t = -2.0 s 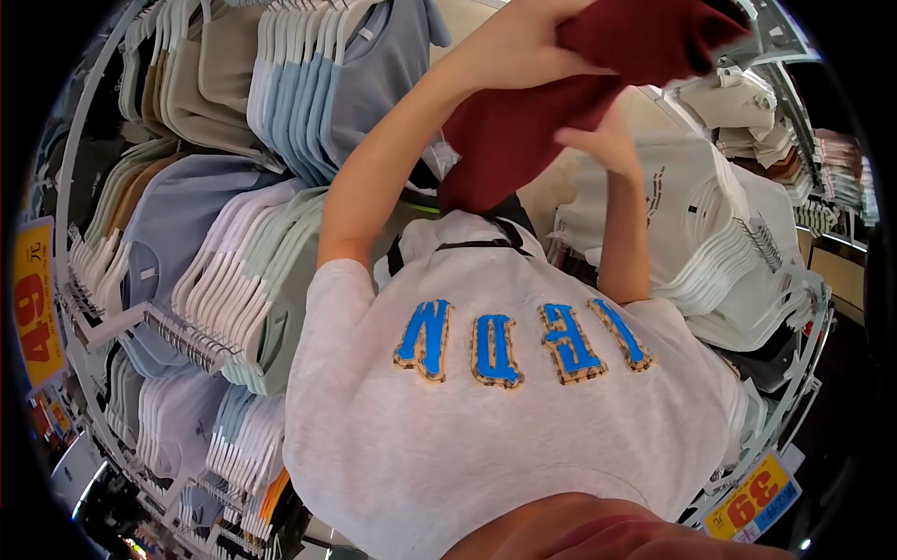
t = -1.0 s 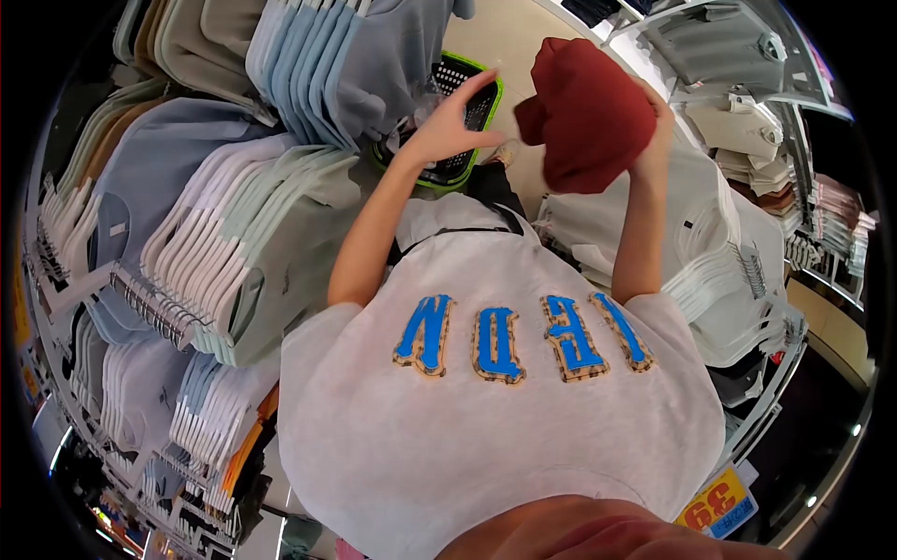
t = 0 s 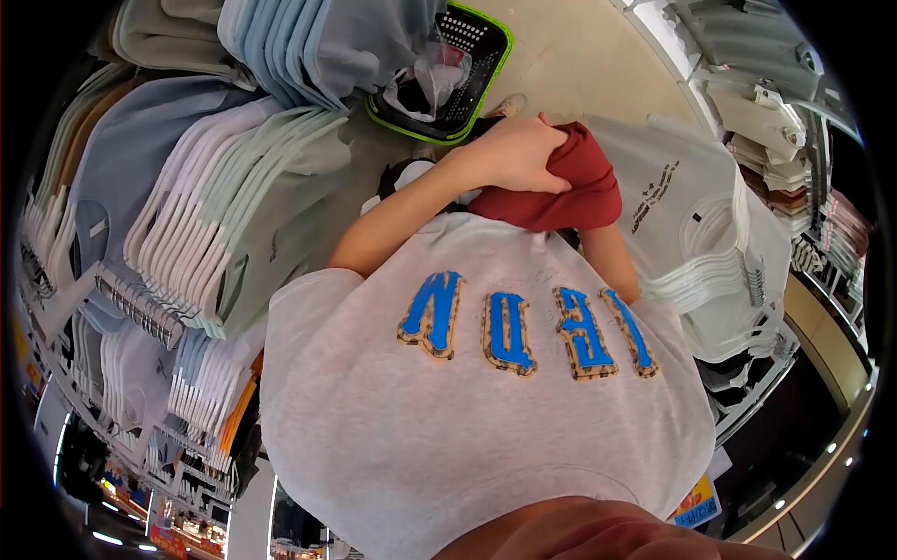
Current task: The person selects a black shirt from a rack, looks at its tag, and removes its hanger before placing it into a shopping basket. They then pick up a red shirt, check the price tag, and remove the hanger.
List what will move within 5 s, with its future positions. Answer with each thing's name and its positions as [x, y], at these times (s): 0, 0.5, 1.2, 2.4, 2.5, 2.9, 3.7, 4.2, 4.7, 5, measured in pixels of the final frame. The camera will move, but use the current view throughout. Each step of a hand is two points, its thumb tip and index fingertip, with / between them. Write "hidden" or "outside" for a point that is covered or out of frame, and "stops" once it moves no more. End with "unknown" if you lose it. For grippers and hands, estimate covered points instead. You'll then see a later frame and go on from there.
dark red T-shirt: [575, 189] [552, 138] [545, 64] [502, 91] [500, 92] [507, 92] [468, 83] [382, 335] [343, 382] [310, 452]
left hand: [555, 189]/[546, 157] [544, 135]/[548, 100] [549, 56]/[538, 53] [492, 79]/[485, 89] [491, 84]/[484, 93] [504, 95]/[498, 96] [481, 102]/[458, 94] [400, 331]/[386, 323] [358, 378]/[352, 362] [318, 434]/[309, 443]
right hand: [553, 143]/[535, 122] [556, 116]/[538, 108] [548, 66]/[539, 68] [508, 88]/[501, 89] [506, 90]/[499, 92] [513, 91]/[504, 90] [496, 84]/[487, 69] [411, 335]/[393, 323] [318, 417]/[321, 406] [306, 468]/[313, 464]

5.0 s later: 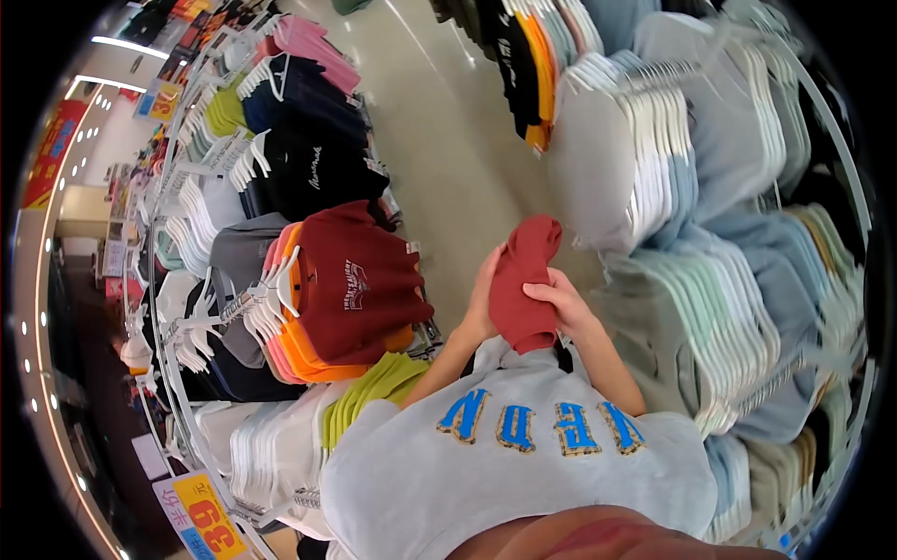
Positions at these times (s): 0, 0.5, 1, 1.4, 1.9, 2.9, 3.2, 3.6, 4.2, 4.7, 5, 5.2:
dark red T-shirt: [526, 280] [394, 139] [355, 39] [366, 0] outside outside outside [283, 1] [283, 5] [292, 0] outside outside
left hand: [532, 303]/[521, 260] [403, 146]/[399, 140] [349, 42]/[352, 41] [337, 34]/[342, 37] outside outside outside [289, 2]/[281, 6] [263, 16]/[259, 18] outside outside outside
right hand: [529, 283]/[515, 277] [399, 131]/[395, 115] [362, 38]/[362, 33] outside outside outside outside outside outside outside [315, 17]/[314, 21] [312, 15]/[312, 19]

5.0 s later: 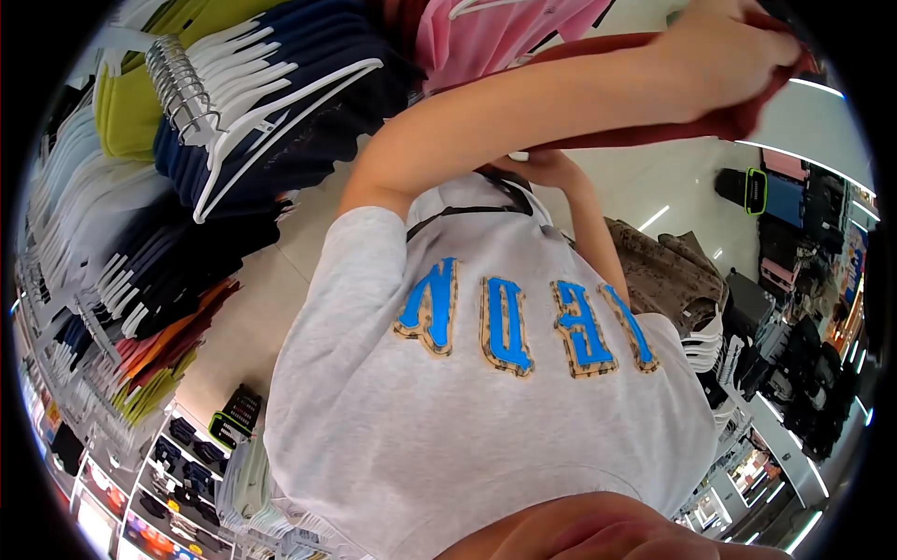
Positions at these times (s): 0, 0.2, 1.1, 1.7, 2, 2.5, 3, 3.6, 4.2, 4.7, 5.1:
dark red T-shirt: [645, 129] [649, 47] [623, 149] [589, 153] [577, 132] [562, 152] [468, 127] [499, 79] [576, 84] [585, 85] [570, 58]
white plastic hanger: [484, 6] [484, 6] [484, 6] [484, 6] [484, 6] [484, 6] [484, 6] outside outside [664, 48] [659, 45]
right hand: [498, 154]/[501, 130] [523, 127]/[523, 110] [716, 145]/[695, 126] [622, 129]/[624, 120] [629, 121]/[629, 110] [594, 152]/[600, 129] [595, 4]/outside outside outside [659, 63]/[654, 61] [660, 59]/[654, 56]

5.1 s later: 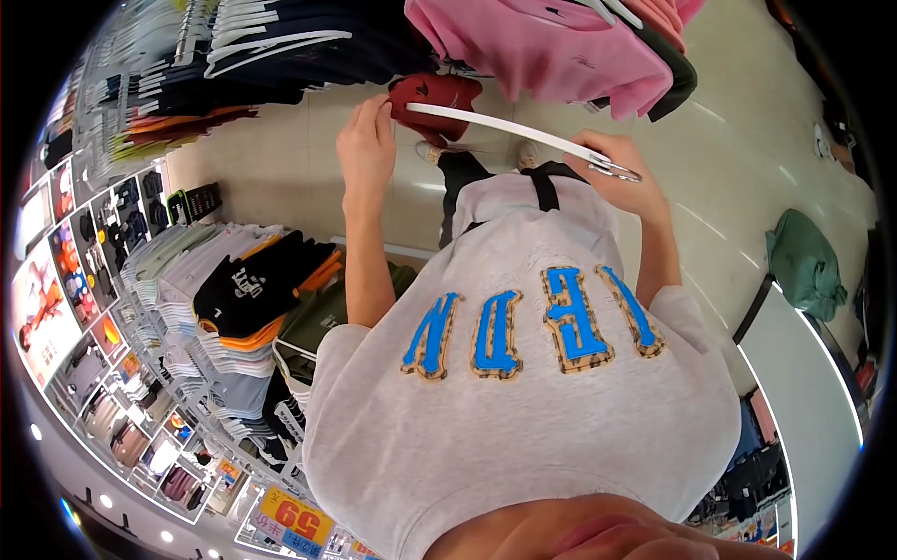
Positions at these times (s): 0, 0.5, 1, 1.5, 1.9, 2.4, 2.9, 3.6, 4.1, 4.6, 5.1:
dark red T-shirt: [435, 104] [433, 107] [459, 158] [405, 107] [446, 121] [449, 153] [443, 107] [479, 64] [490, 66] [493, 84] [429, 111]
white plastic hanger: [530, 133] [508, 142] [511, 148] [517, 149] [517, 148] [519, 148] [536, 144] [533, 118] [541, 80] [539, 15] [516, 143]
left hand: [387, 105]/[387, 99] [377, 92]/[383, 91] [438, 99]/[438, 91] [461, 123]/[472, 109] [437, 101]/[448, 88] [405, 106]/[418, 89] [522, 165]/[522, 135] [512, 125]/[504, 120] [509, 152]/[508, 151] [541, 202]/[548, 220] [452, 164]/[434, 144]
right hand: [570, 162]/[572, 155] [549, 171]/[553, 166] [533, 172]/[531, 162] [519, 164]/[515, 152] [529, 165]/[528, 154] [550, 168]/[548, 161] [517, 146]/[509, 128] [498, 108]/[505, 113] [516, 41]/[525, 66] [504, 1]/outside [500, 160]/[493, 143]

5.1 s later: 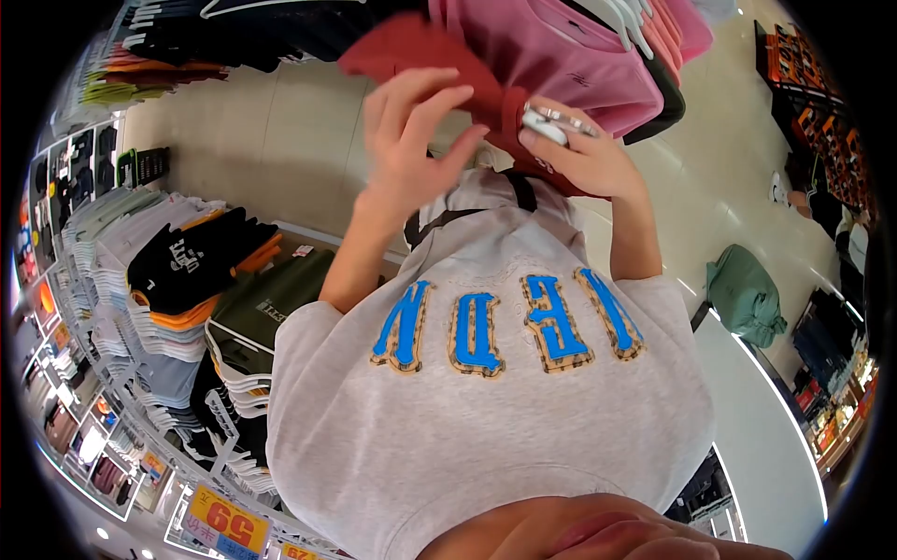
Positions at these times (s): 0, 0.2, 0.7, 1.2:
dark red T-shirt: [462, 77] [465, 134] [493, 155] [493, 142]
white plastic hanger: [544, 126] [519, 149] [512, 127] [506, 113]
left hand: [479, 130]/[474, 103] [456, 143]/[464, 121] [440, 149]/[427, 142] [427, 134]/[422, 124]
right hand: [523, 138]/[515, 123] [531, 167]/[515, 149] [577, 142]/[571, 121] [601, 141]/[603, 139]

